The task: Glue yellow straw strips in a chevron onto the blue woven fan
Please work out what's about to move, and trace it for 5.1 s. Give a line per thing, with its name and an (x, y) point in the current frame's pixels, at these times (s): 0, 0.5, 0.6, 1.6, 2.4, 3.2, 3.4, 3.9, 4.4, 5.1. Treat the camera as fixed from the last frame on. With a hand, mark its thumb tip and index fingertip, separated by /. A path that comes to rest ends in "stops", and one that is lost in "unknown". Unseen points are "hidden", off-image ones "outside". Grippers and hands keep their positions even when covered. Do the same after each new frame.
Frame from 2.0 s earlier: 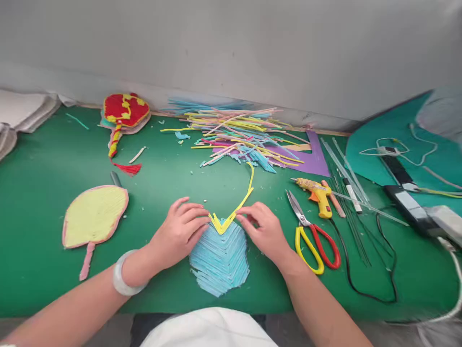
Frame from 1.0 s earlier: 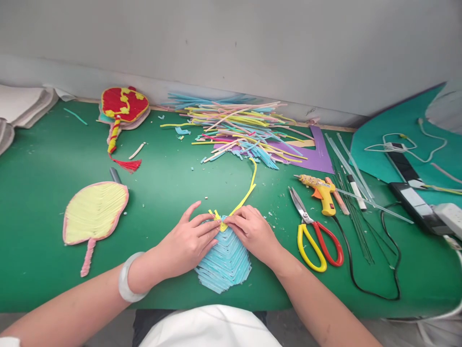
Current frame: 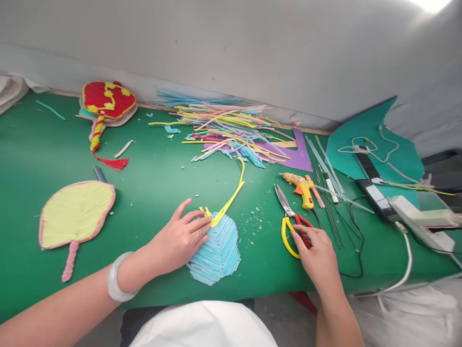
red and yellow handled scissors: (293, 220) (293, 221) (294, 221) (280, 235) (271, 223) (262, 218) stops
left hand: (207, 234)/(217, 227) (207, 236)/(216, 227) (207, 235)/(216, 227) (216, 256)/(219, 231) (220, 254)/(216, 229) stops
right hand: (293, 230)/(293, 227) (294, 236)/(302, 224) (295, 237)/(303, 225) (266, 238)/(270, 240) (255, 228)/(261, 233) (247, 228)/(253, 227) (247, 228)/(253, 228) (247, 229)/(252, 226) (248, 228)/(253, 228) (249, 227)/(255, 227)

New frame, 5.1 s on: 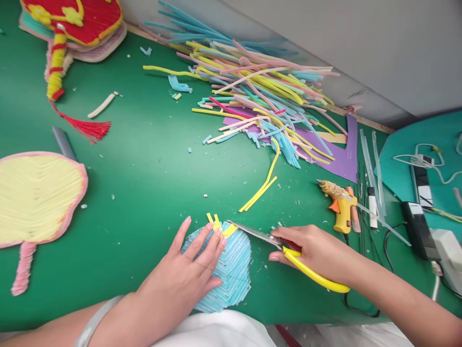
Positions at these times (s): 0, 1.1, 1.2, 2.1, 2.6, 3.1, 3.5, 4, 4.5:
red and yellow handled scissors: (290, 251) (330, 248) stops
short yellow strip: (261, 194) (261, 194) (261, 194) (248, 204) (226, 237) (222, 246) (222, 248) (243, 260) (237, 247)
left hand: (225, 277)/(224, 245) (207, 262)/(218, 252) (196, 250)/(202, 247) (189, 238)/(192, 240) (200, 242)/(202, 234) (203, 241)/(207, 243) (203, 242)/(206, 242) (214, 261)/(205, 252) (206, 254)/(209, 254)
right hand: (270, 254)/(274, 249) (317, 225)/(309, 219) (294, 208)/(287, 203) (275, 224)/(261, 210) (255, 235)/(243, 235) (235, 249)/(229, 248) (233, 250)/(228, 251) (239, 274)/(236, 257) (244, 254)/(241, 246)

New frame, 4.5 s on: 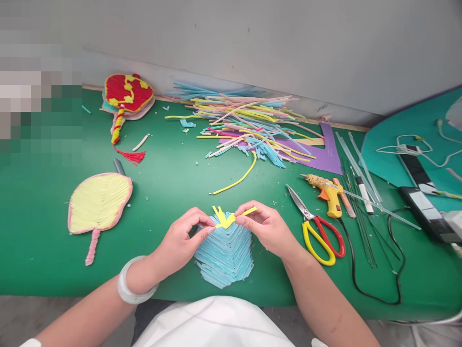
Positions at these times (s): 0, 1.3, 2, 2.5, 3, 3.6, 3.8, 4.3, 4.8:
short yellow strip: (232, 219) (227, 233) (229, 235) (229, 235) (233, 228) stops
left hand: (212, 226)/(214, 228) (223, 253)/(225, 230) (228, 256)/(227, 231) (227, 255)/(227, 235) stops
right hand: (236, 218)/(236, 218) (237, 241)/(239, 250) (237, 240)/(239, 250) (239, 239)/(240, 246) (245, 225)/(244, 230) (243, 213)/(241, 210) stops

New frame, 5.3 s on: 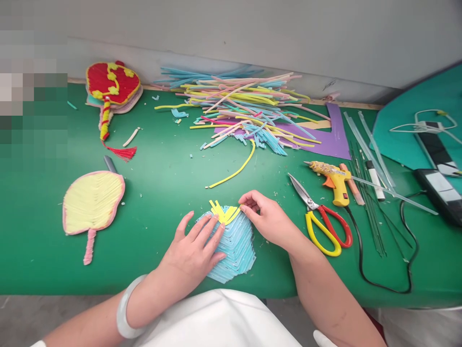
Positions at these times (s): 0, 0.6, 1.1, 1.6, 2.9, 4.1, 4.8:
short yellow strip: (230, 221) (226, 219) (223, 223) (226, 239) (224, 223) (225, 223) (223, 233)
left hand: (225, 250)/(224, 229) (208, 230)/(209, 233) (217, 227)/(213, 227) (224, 237)/(220, 238) (210, 236)/(221, 229) (220, 245)/(225, 232) (208, 235)/(223, 225)
right hand: (242, 206)/(240, 206) (248, 204)/(251, 203) (246, 209)/(247, 209) (247, 212)/(248, 211) (239, 208)/(236, 207) (239, 209)/(236, 210) (237, 214)/(235, 216)

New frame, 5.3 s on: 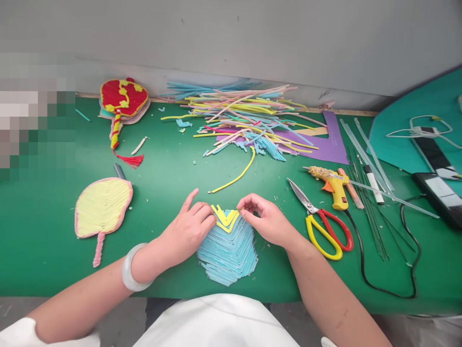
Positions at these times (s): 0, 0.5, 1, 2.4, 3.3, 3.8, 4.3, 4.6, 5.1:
left hand: (209, 219)/(214, 224) (206, 220)/(208, 227) (210, 216)/(212, 221) (222, 245)/(228, 232) (221, 247)/(227, 238) stops

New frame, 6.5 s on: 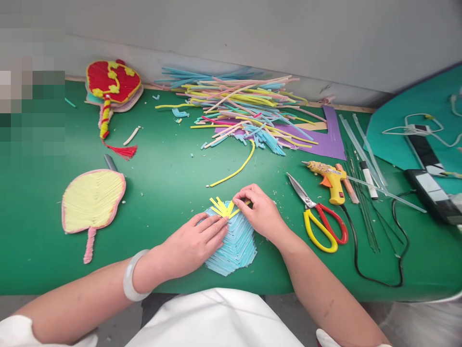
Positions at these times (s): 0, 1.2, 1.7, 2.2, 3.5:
right hand: (236, 200)/(234, 202) (235, 199)/(232, 201) (242, 197)/(237, 197) (246, 202)/(246, 204) (233, 216)/(228, 212)

